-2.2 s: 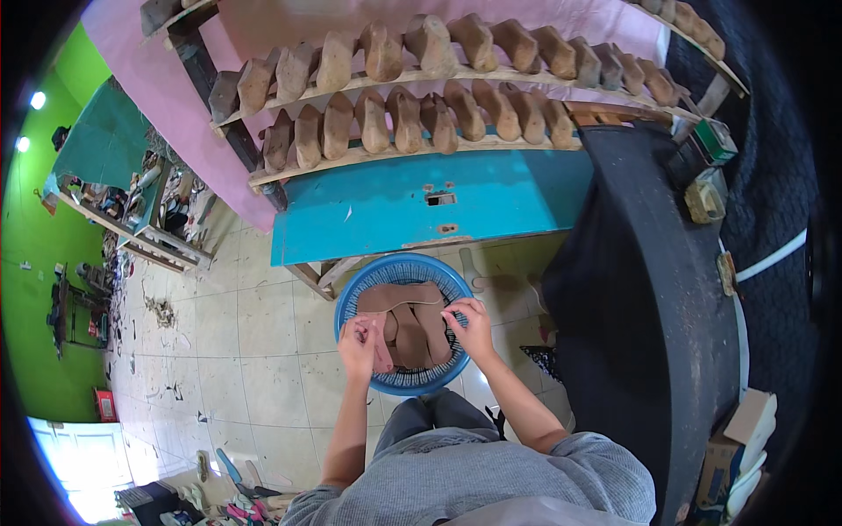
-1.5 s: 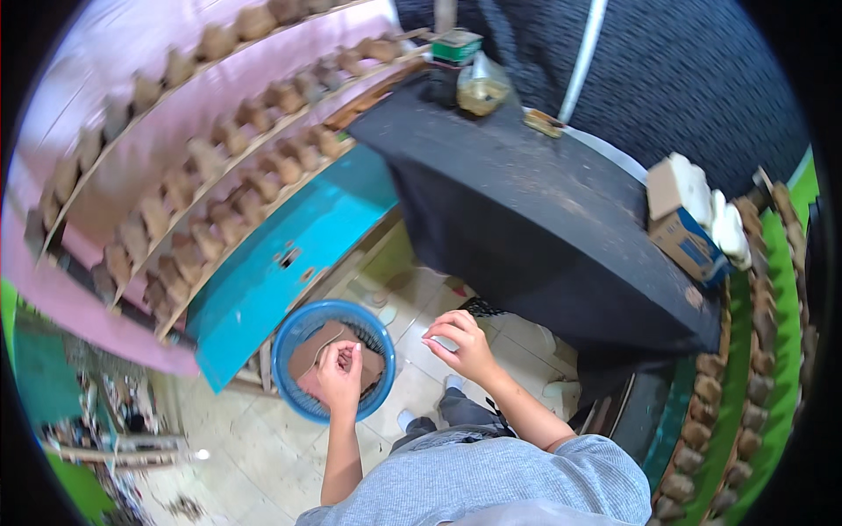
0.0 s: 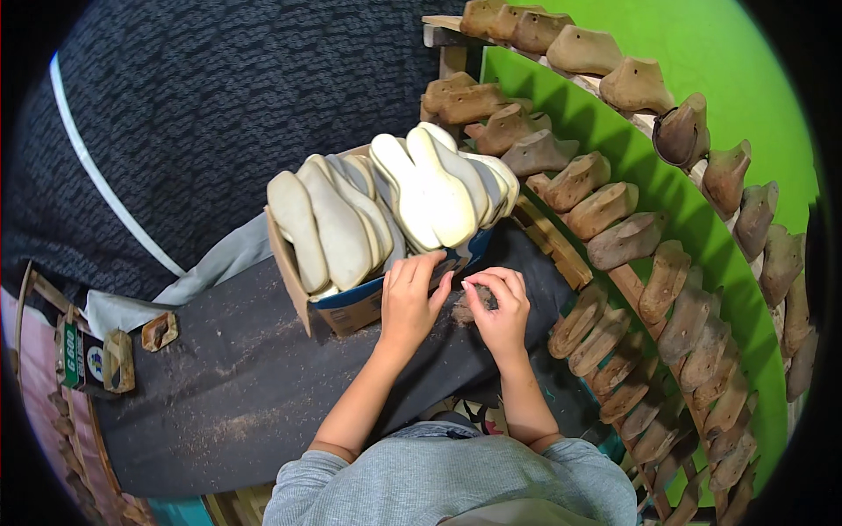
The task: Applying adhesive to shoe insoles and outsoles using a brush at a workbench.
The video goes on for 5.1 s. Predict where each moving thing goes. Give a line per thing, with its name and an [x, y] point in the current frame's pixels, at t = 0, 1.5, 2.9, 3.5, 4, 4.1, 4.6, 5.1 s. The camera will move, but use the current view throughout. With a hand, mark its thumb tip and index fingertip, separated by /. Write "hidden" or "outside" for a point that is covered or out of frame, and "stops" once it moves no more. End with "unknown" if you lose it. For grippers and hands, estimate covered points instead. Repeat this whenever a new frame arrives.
brown shoe sole: hidden [235, 401] [180, 410] [176, 419] stops
glue brush with red-tipped handle: hidden hidden [154, 338] [159, 328] [133, 417] [139, 427] [136, 423] [133, 405]
left hand: [448, 276]/[440, 256] [196, 421]/[202, 408] [153, 420]/[168, 390] [153, 426]/[169, 397] stops
right hand: [468, 286]/[474, 280] [290, 397]/[261, 372] [182, 366]/[167, 341] [174, 332]/[161, 326] [156, 424]/[137, 416] [164, 434]/[143, 425] [162, 430]/[141, 420] [159, 414]/[137, 404]

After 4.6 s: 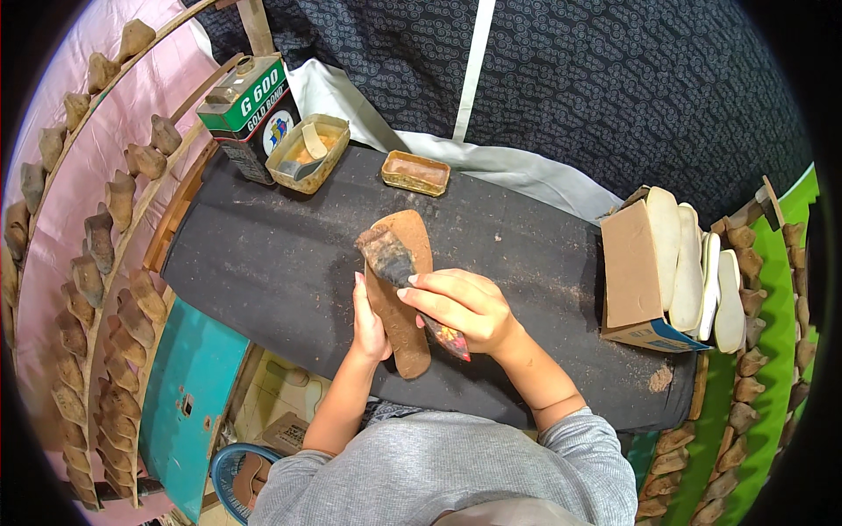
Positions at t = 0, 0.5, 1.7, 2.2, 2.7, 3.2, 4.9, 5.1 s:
brown shoe sole: [399, 295] [396, 294] [397, 298] [397, 297] [399, 290] [405, 291] [386, 287] [383, 285]
glue brush with red-tipped handle: [413, 292] [434, 267] [443, 296] [425, 319] [445, 314] [438, 292] [414, 335] [428, 328]
left hand: [345, 273]/[399, 261] [344, 274]/[401, 258] [349, 274]/[407, 269] [348, 267]/[408, 258] [351, 263]/[409, 256] [356, 264]/[410, 253] [326, 263]/[395, 250] [325, 260]/[394, 247]
right hand: [420, 315]/[412, 288] [436, 294]/[429, 264] [435, 311]/[431, 288] [420, 340]/[413, 316] [438, 333]/[435, 308] [431, 313]/[427, 288] [417, 344]/[407, 322] [430, 341]/[416, 322]

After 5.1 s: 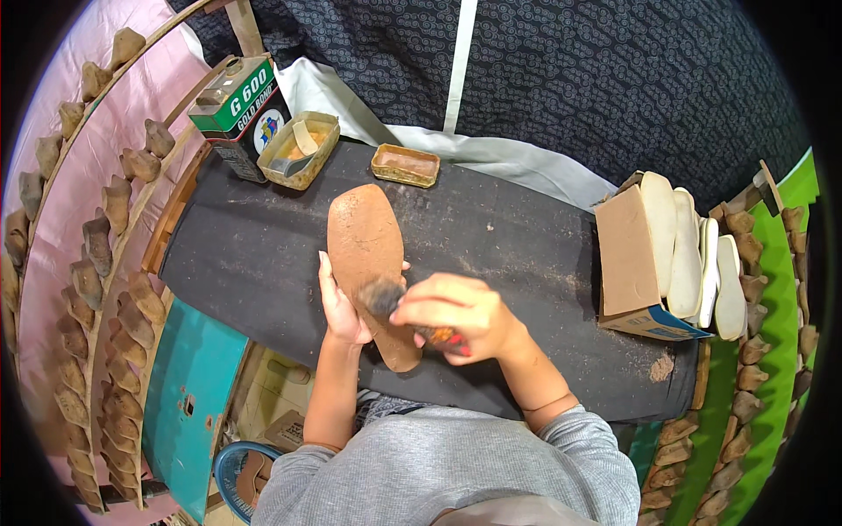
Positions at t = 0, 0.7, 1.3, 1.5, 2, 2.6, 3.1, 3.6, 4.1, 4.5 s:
brown shoe sole: [372, 276] [375, 279] [375, 282] [382, 281] [374, 267] [360, 265] [366, 267] [364, 282] stops
glue brush with red-tipped handle: [412, 316] [413, 306] [431, 299] [453, 250] [420, 288] [411, 332] [434, 321] [429, 162] [422, 159] [414, 209]
left hand: [314, 253]/[383, 238] [317, 253]/[381, 237] [322, 255]/[387, 243] [330, 253]/[400, 248] [313, 247]/[373, 227] [311, 245]/[375, 233] [313, 244]/[375, 229] [314, 258]/[368, 242] stops
right hand: [417, 331]/[401, 311] [416, 331]/[405, 304] [435, 313]/[423, 292] [448, 274]/[441, 251] [418, 318]/[410, 293] [419, 348]/[402, 328] [444, 334]/[424, 318] [436, 165]/[429, 155] [428, 163]/[421, 153] [417, 223]/[409, 204]

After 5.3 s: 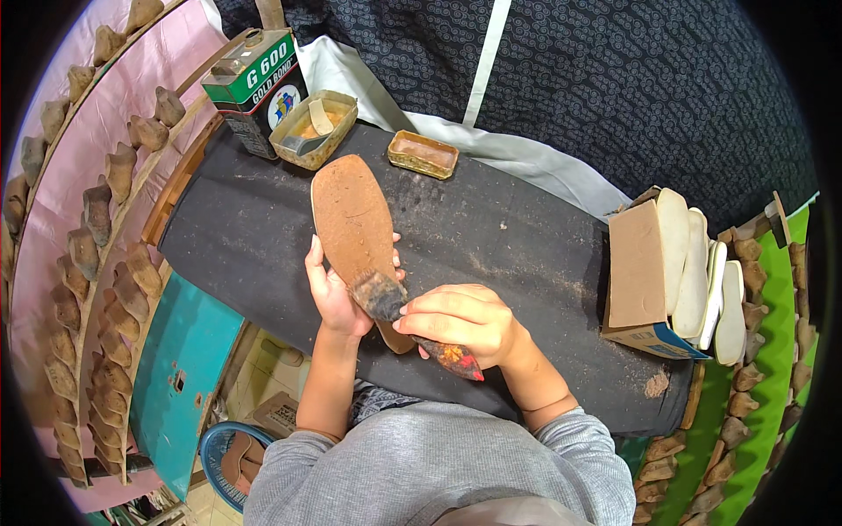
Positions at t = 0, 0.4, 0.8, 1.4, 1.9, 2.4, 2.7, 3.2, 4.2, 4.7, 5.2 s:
brown shoe sole: [362, 252] [366, 257] [360, 253] [373, 261] [379, 266] [389, 269] [392, 275] [397, 272] [377, 265] [373, 257] [367, 254]
glue brush with red-tipped handle: [413, 325] [420, 325] [417, 332] [435, 295] [459, 274] [440, 291] [462, 256] [432, 287] [454, 289] [432, 309] [422, 316]
left hand: [309, 239]/[377, 221] [315, 239]/[387, 226] [308, 237]/[378, 220] [316, 237]/[384, 220] [322, 234]/[398, 229] [335, 233]/[407, 225] [344, 238]/[415, 236] [348, 235]/[414, 233] [330, 233]/[399, 231] [326, 226]/[394, 221] [321, 223]/[385, 212]
right hand: [416, 341]/[404, 320] [416, 343]/[406, 318] [419, 350]/[406, 327] [433, 324]/[422, 297] [449, 301]/[448, 273] [436, 321]/[428, 291] [449, 286]/[448, 254] [432, 310]/[423, 283] [450, 304]/[446, 281] [434, 326]/[423, 302] [423, 332]/[412, 310]

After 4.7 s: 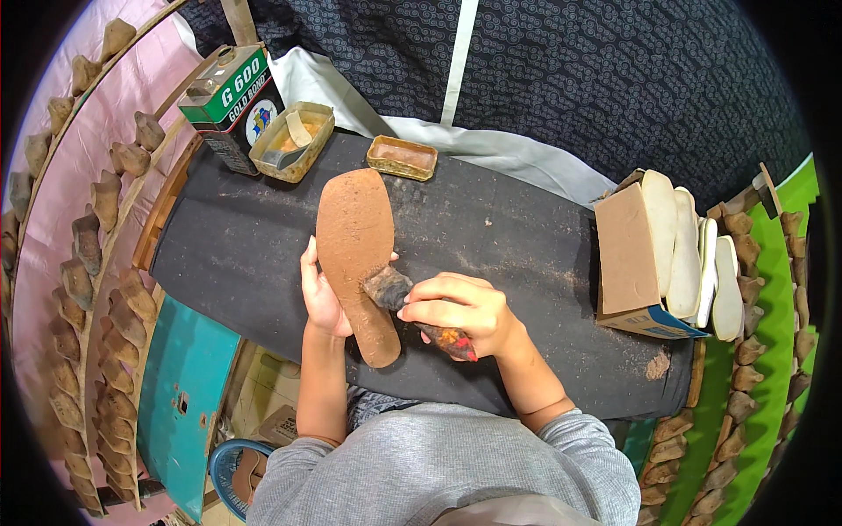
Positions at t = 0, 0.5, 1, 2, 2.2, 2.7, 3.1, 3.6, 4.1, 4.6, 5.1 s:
brown shoe sole: [358, 266] [352, 263] [345, 254] [332, 251] [338, 247] [328, 240] [324, 238] [345, 231] [333, 221] [320, 222] [343, 224]
glue brush with red-tipped handle: [418, 313] [409, 321] [411, 330] [420, 337] [406, 321] [413, 313] [419, 333] [430, 302] [424, 325] [416, 331] [423, 309]
left hand: [309, 239]/[375, 228] [303, 236]/[366, 220] [292, 237]/[355, 216] [278, 243]/[332, 212] [281, 238]/[338, 209] [269, 232]/[325, 198] [264, 230]/[320, 195] [300, 228]/[348, 199] [283, 230]/[342, 206] [269, 230]/[327, 201] [298, 227]/[356, 210]
right hand: [423, 329]/[409, 307] [413, 336]/[399, 316] [414, 347]/[401, 325] [423, 352]/[406, 334] [409, 345]/[395, 321] [416, 337]/[404, 317] [424, 348]/[408, 331] [428, 320]/[420, 296] [424, 350]/[409, 326] [423, 351]/[409, 331] [427, 328]/[414, 307]

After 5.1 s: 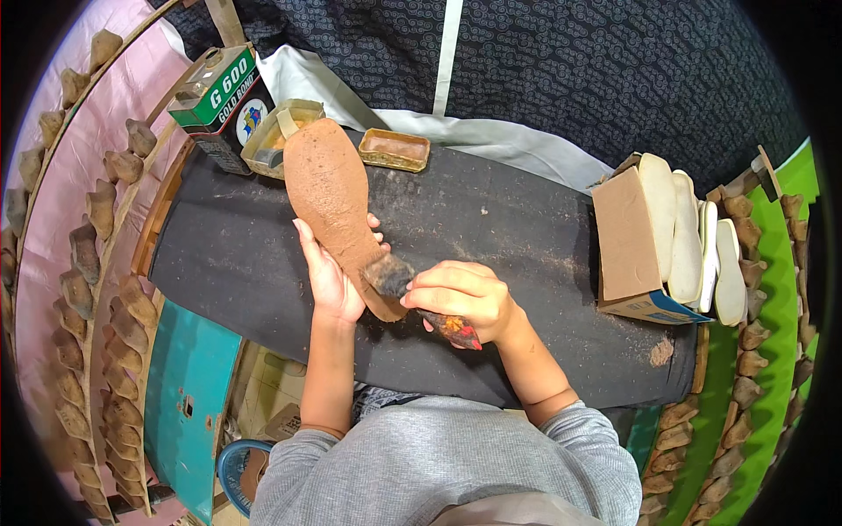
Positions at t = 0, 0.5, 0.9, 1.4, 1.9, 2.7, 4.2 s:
brown shoe sole: [338, 217] [368, 227] [375, 232] [365, 232] [341, 222] [326, 222] [312, 227]
glue brush with red-tipped handle: [421, 300] [434, 278] [439, 269] [430, 283] [423, 323] [440, 291] [426, 319]
left hand: [293, 223]/[351, 203] [317, 223]/[378, 210] [325, 227]/[382, 215] [317, 225]/[376, 217] [298, 221]/[352, 208] [279, 223]/[337, 203] [273, 227]/[323, 203]
right hand: [425, 320]/[412, 298] [432, 297]/[422, 275] [438, 285]/[429, 263] [429, 303]/[416, 280] [432, 334]/[414, 319] [443, 309]/[433, 289] [428, 333]/[416, 316]

